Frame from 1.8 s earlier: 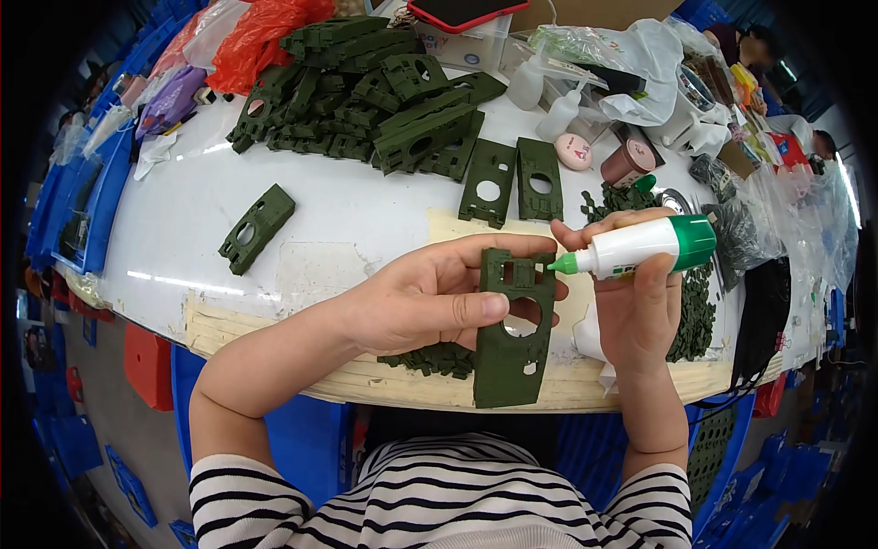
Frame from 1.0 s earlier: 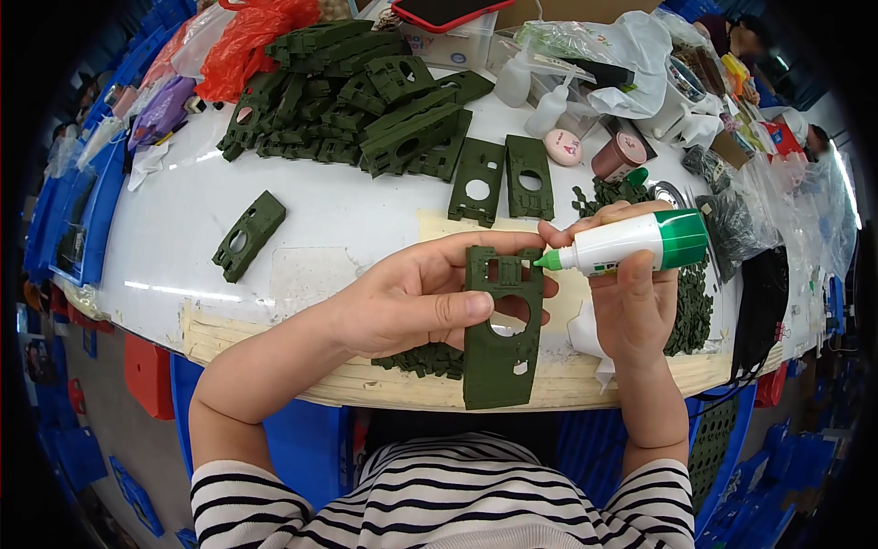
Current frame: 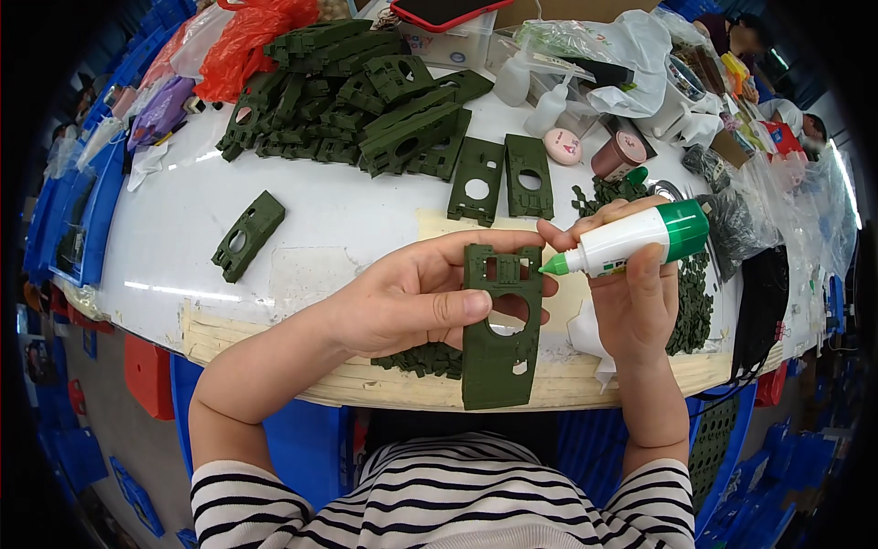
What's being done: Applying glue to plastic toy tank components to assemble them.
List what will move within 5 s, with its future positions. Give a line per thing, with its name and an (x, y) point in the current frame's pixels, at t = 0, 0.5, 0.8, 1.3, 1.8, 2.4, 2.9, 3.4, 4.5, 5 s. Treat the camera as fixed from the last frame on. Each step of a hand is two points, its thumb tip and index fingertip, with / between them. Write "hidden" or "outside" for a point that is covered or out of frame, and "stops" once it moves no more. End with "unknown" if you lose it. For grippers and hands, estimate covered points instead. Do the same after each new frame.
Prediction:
white and green glue bottle: (630, 240) (625, 245) (631, 235) (639, 220) (669, 210) (662, 214) (667, 208) (683, 214) (664, 238) (655, 228)
green plastic tank hull: (501, 327) (500, 326) (499, 325) (498, 325) (317, 272) (263, 245) (263, 235) stops
green plastic tank hull: (318, 37) (318, 37) (318, 37) (318, 37) (318, 37) (318, 37) (322, 38) (449, 97) (506, 260) (510, 257)

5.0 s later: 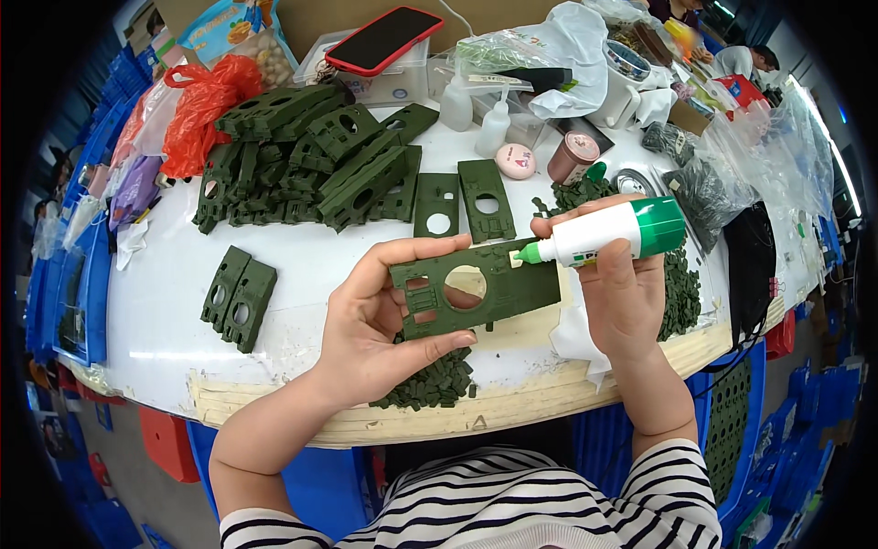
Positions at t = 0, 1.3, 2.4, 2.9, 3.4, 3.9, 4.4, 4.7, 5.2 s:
white and green glue bottle: (605, 233) (601, 236) (602, 238) (604, 230) (591, 254) (557, 271) stops
green plastic tank hull: (476, 285) (475, 285) hidden (474, 282) (490, 351) (492, 361) stops
right hand: (615, 249)/(579, 208) (611, 252)/(580, 210) (604, 255)/(583, 214) (632, 231)/(579, 210) (620, 274)/(565, 228) (570, 294)/(538, 245) (565, 295)/(540, 247) (566, 296)/(540, 248) (571, 292)/(540, 244)

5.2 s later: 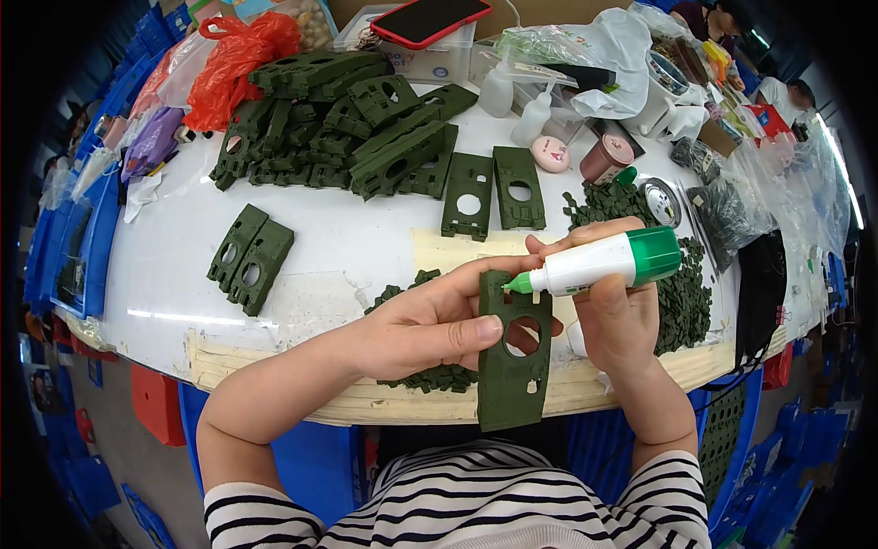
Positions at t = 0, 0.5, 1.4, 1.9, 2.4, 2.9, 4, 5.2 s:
white and green glue bottle: (595, 264) (597, 270) (623, 248) (628, 248) (626, 249) (626, 249) (626, 254) (659, 222)
green plastic tank hull: (514, 349) (514, 349) (512, 343) (506, 340) (505, 341) (505, 340) (504, 341) (343, 270)
left hand: (503, 320)/(538, 264) (498, 312)/(538, 267) (505, 306)/(544, 256) (496, 298)/(539, 248) (499, 299)/(540, 249) (501, 301)/(540, 248) (495, 297)/(541, 250) (350, 313)/(306, 237)
right hand: (613, 284)/(579, 235) (612, 294)/(579, 244) (653, 265)/(600, 228) (647, 263)/(607, 228) (643, 267)/(606, 229) (639, 267)/(605, 229) (646, 275)/(606, 233) (696, 225)/(645, 195)

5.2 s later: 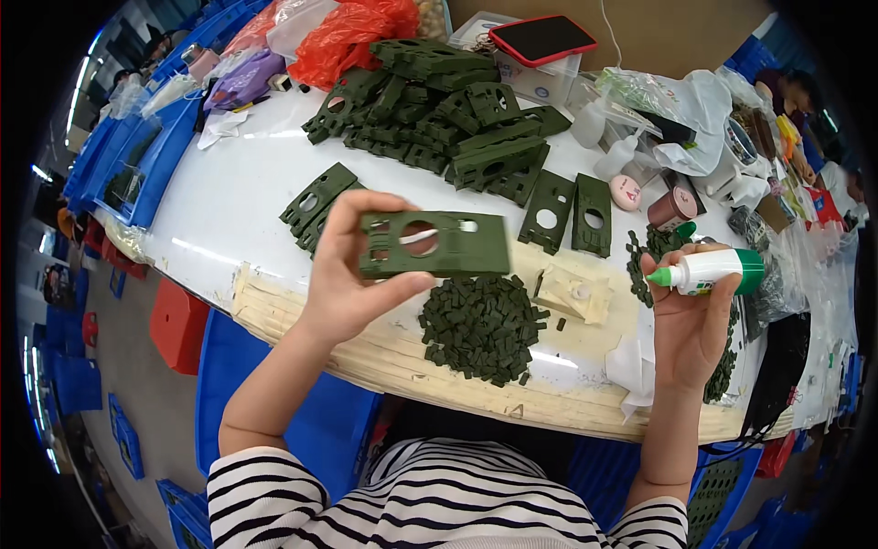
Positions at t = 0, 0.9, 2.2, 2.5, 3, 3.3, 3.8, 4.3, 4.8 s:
white and green glue bottle: (709, 272) (706, 276) (690, 276) stops
green plastic tank hull: (434, 243) (365, 242) stops
green plastic tank hull: (416, 54) (432, 58) (578, 287) stops
left hand: (431, 282)/(405, 204) (446, 73)/(426, 46) (553, 312)/(569, 265) stops
right hand: (739, 280)/(702, 246) (730, 289)/(703, 249) (699, 287)/(682, 252) (697, 286)/(681, 250) (698, 288)/(680, 252) (697, 288)/(679, 252) (704, 286)/(679, 251) (698, 288)/(677, 252) (694, 287)/(679, 254)

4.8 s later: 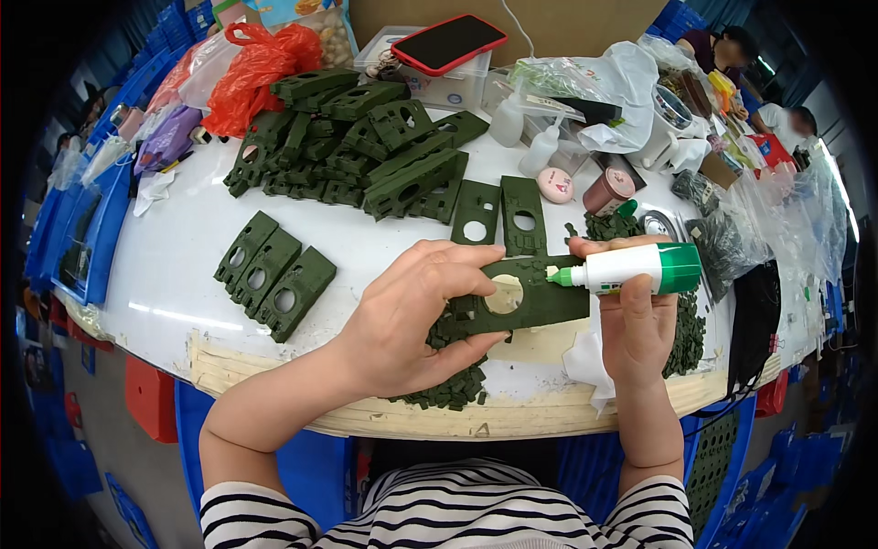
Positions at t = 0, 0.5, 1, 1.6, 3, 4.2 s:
white and green glue bottle: (630, 270) (648, 270) (624, 269) (596, 292) (583, 300) (582, 296)
green plastic tank hull: (513, 295) (517, 292) (484, 266) (511, 365) stops
left hand: (490, 331)/(486, 282) (495, 335)/(492, 277) (463, 260)/(462, 183) (506, 344)/(533, 278) (498, 351)/(527, 285) (499, 348)/(528, 285)
right hand: (638, 279)/(617, 245) (676, 279)/(634, 246) (646, 276)/(609, 246) (609, 312)/(578, 265) (574, 321)/(566, 272) (591, 317)/(565, 268)

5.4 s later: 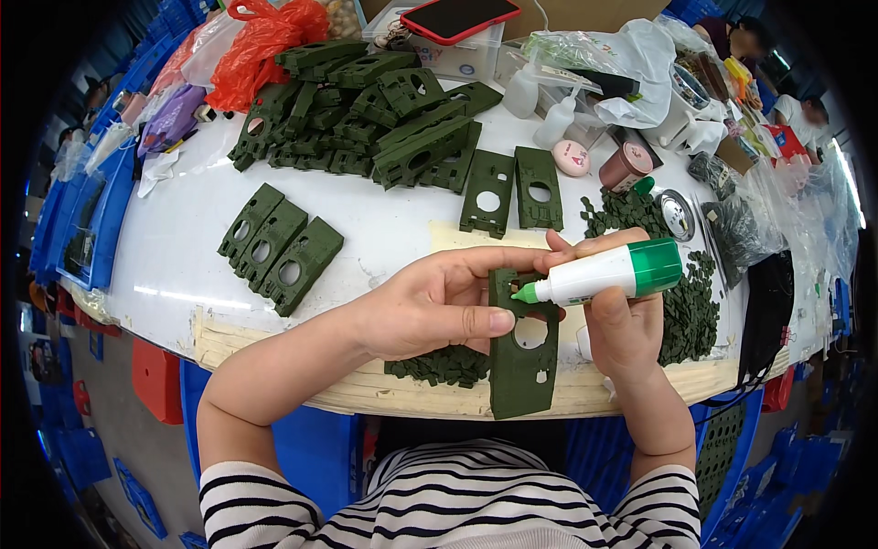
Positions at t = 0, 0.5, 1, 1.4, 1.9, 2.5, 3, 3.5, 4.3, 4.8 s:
white and green glue bottle: (601, 274) (601, 276) (641, 251) (636, 250) (633, 251) (637, 251) (631, 252) (637, 243) (673, 230) (667, 237)
green plastic tank hull: (524, 343) (524, 343) (522, 338) (521, 338) (521, 338) (521, 338) (520, 337) (520, 337) (336, 288) (325, 308)
right hand: (612, 298)/(584, 245) (609, 302)/(583, 245) (668, 262)/(616, 231) (649, 265)/(615, 227) (647, 269)/(612, 230) (655, 266)/(615, 230) (647, 268)/(608, 232) (668, 243)/(618, 225) (710, 231)/(661, 199) (705, 240)/(658, 208)

